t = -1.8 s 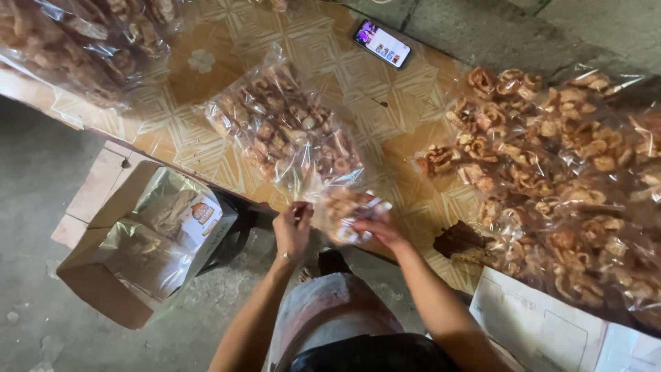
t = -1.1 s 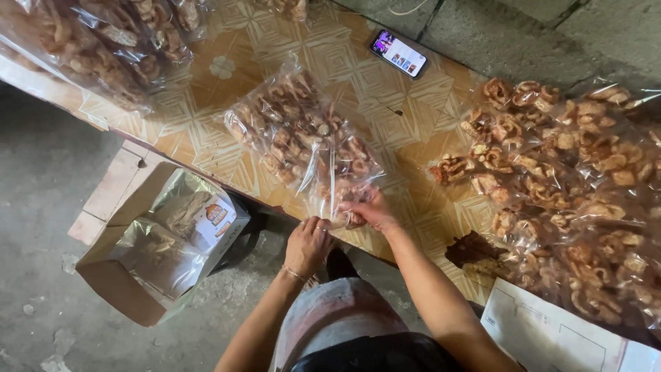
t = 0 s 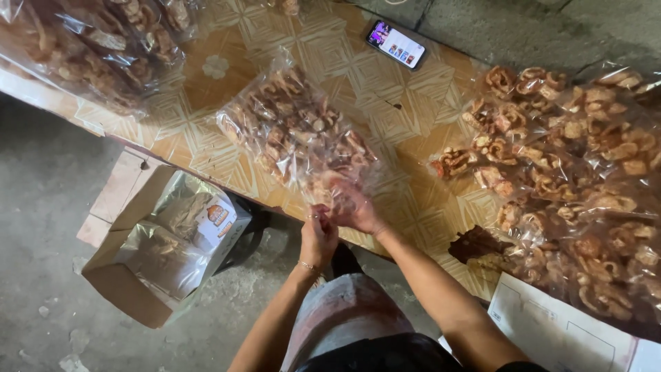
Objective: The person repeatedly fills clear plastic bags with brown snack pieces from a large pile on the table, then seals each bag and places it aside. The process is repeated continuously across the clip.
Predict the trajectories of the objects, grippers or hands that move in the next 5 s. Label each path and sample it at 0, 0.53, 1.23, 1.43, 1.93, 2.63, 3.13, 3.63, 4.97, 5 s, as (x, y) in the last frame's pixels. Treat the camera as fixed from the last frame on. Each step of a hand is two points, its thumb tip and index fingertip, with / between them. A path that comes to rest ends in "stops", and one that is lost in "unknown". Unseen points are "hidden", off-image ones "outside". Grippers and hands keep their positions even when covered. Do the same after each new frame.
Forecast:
white paper label with orange logo: (217, 217) (217, 217) (217, 217) (217, 217) (217, 217) (217, 217) (217, 217) (218, 214) (253, 198) (267, 192)
left hand: (333, 226)/(326, 212) (340, 236)/(334, 227) (343, 179)/(348, 155) (347, 177)/(350, 150) (355, 172)/(351, 141) (361, 174)/(357, 142) (360, 186)/(364, 162) (213, 205)/(206, 204) (260, 188)/(248, 189) (271, 184)/(258, 187)
right hand: (332, 213)/(341, 169) (327, 197)/(334, 165) (354, 199)/(343, 190) (360, 211)/(366, 185) (380, 176)/(388, 168) (349, 211)/(355, 201) (356, 213)/(349, 202) (364, 187)/(367, 183) (250, 178)/(260, 180) (261, 176)/(273, 177)

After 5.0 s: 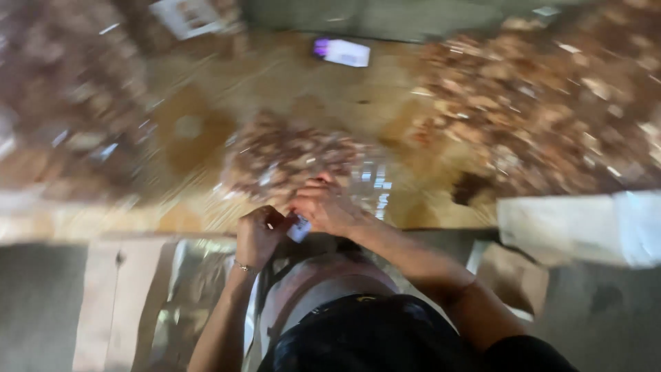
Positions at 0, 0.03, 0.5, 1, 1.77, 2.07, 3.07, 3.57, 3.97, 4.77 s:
large clear bag filled with snack packs: (299, 163) (299, 163) (292, 172) (310, 164) (318, 169) (321, 168) (312, 165) (319, 162) (308, 162) (311, 163)
white paper label with orange logo: (299, 227) (309, 216) (393, 190) (364, 164) (375, 156) stops
left hand: (297, 217)/(285, 223) (306, 209)/(293, 217) (379, 225)/(376, 228) (400, 190)/(396, 197) (421, 127)/(410, 112) (397, 131)/(384, 123) (385, 136)/(382, 133) (390, 130)/(388, 127) (382, 134)/(382, 125) (380, 133)/(378, 130)
right hand: (291, 210)/(299, 208) (301, 204)/(309, 201) (407, 187)/(409, 185) (381, 163)/(380, 163) (406, 162)/(405, 146) (418, 147)/(424, 144) (409, 114)/(408, 105) (396, 106)/(395, 83) (401, 136)/(403, 108) (394, 174)/(394, 160)

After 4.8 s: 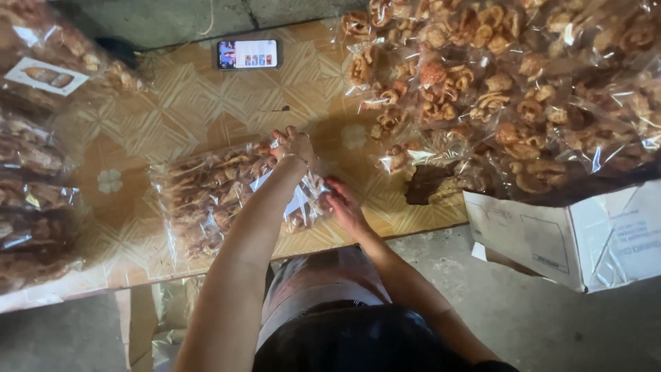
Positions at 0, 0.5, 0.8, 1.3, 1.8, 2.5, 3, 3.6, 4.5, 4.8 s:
large clear bag filled with snack packs: (240, 196) (227, 198) (192, 201) (168, 256) (161, 262) (183, 247) (193, 245) (191, 251) (180, 265) (205, 234)
white paper label with orange logo: (281, 192) (266, 197) (210, 220) (176, 301) hidden hidden hidden hidden (171, 324) (195, 284)
left hand: (301, 153)/(303, 145) (281, 137)/(287, 132) (184, 124)/(181, 124) (113, 216)/(90, 195) (75, 214)/(28, 193) (233, 195)/(249, 189) (282, 220)/(282, 219) (231, 299)/(206, 262) (152, 293)/(133, 269) (175, 239)/(165, 231)
right hand: (323, 197)/(325, 179) (301, 205)/(296, 182) (258, 211)/(240, 193) (224, 310)/(181, 279) (177, 280)/(133, 264) (166, 299)/(131, 272) (161, 282)/(147, 251) (212, 246)/(146, 242) (150, 274)/(102, 216) (200, 200)/(219, 196)

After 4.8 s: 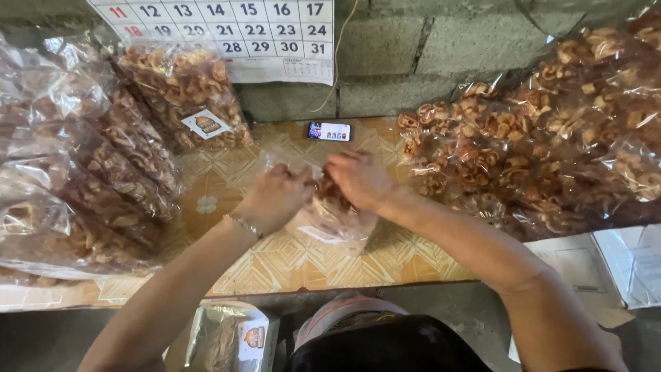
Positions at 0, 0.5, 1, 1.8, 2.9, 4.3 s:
large clear bag filled with snack packs: (325, 207) (329, 203) (335, 206) (316, 218) (324, 186) (279, 174)
white paper label with orange logo: (320, 234) (320, 237) (329, 234) hidden hidden (280, 208)
left hand: (308, 205)/(303, 197) (305, 189)/(300, 188) (312, 201)/(311, 193) (361, 274)/(358, 271) (345, 212)/(339, 220) (254, 162)/(253, 170)
right hand: (328, 182)/(337, 185) (373, 173)/(361, 168) (355, 197)/(356, 191) (370, 263)/(366, 265) (351, 203)/(322, 175) (325, 140)/(316, 143)

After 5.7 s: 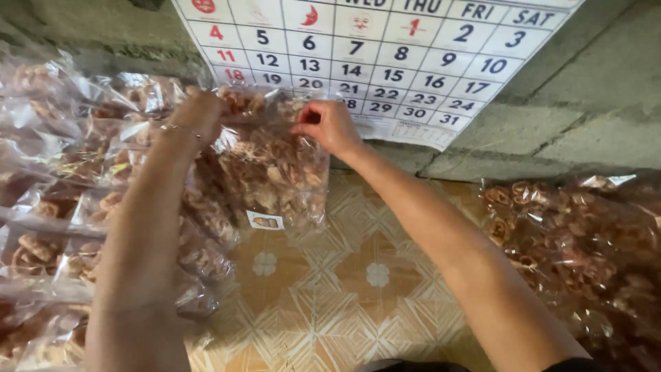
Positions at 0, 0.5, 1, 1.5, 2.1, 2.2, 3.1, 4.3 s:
large clear bag filled with snack packs: (274, 174) (289, 174) (252, 175) (245, 177) (243, 180) (249, 183) (283, 162) (283, 162)
small round black object: hidden hidden (329, 183) (330, 167) (336, 166) (341, 167) (330, 175) (330, 175)
left hand: (214, 129)/(218, 126) (219, 139)/(211, 121) (253, 210)/(267, 211) (258, 193)/(261, 206) (260, 189)/(265, 203) (262, 198)/(269, 204) (261, 366)/(255, 365) outside
right hand: (291, 131)/(296, 124) (338, 195)/(340, 192) (317, 191)/(314, 182) (320, 170)/(321, 160) (340, 177)/(345, 165) (348, 179)/(353, 166) (374, 292)/(367, 285) outside

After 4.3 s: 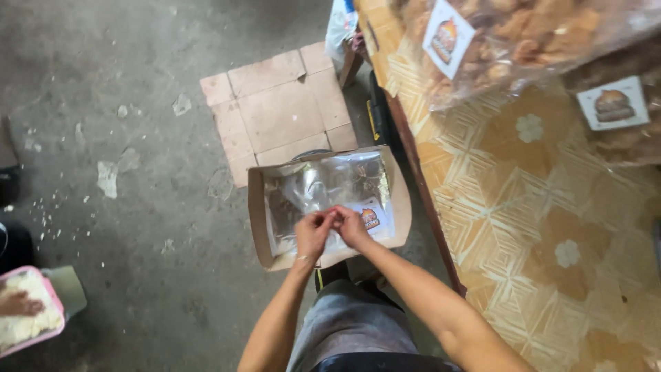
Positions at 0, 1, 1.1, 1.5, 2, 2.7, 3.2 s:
empty clear plastic bag: (315, 191) (363, 239) (395, 250) outside outside outside (563, 282)
left hand: (328, 216)/(326, 218) (340, 200)/(368, 191) (349, 220)/(390, 213) (302, 218)/(319, 212) (470, 269)/(538, 250) outside (478, 300)/(486, 285)
right hand: (329, 225)/(323, 209) (417, 235)/(404, 239) (462, 258)/(441, 252) outside outside outside (521, 338)/(520, 332)

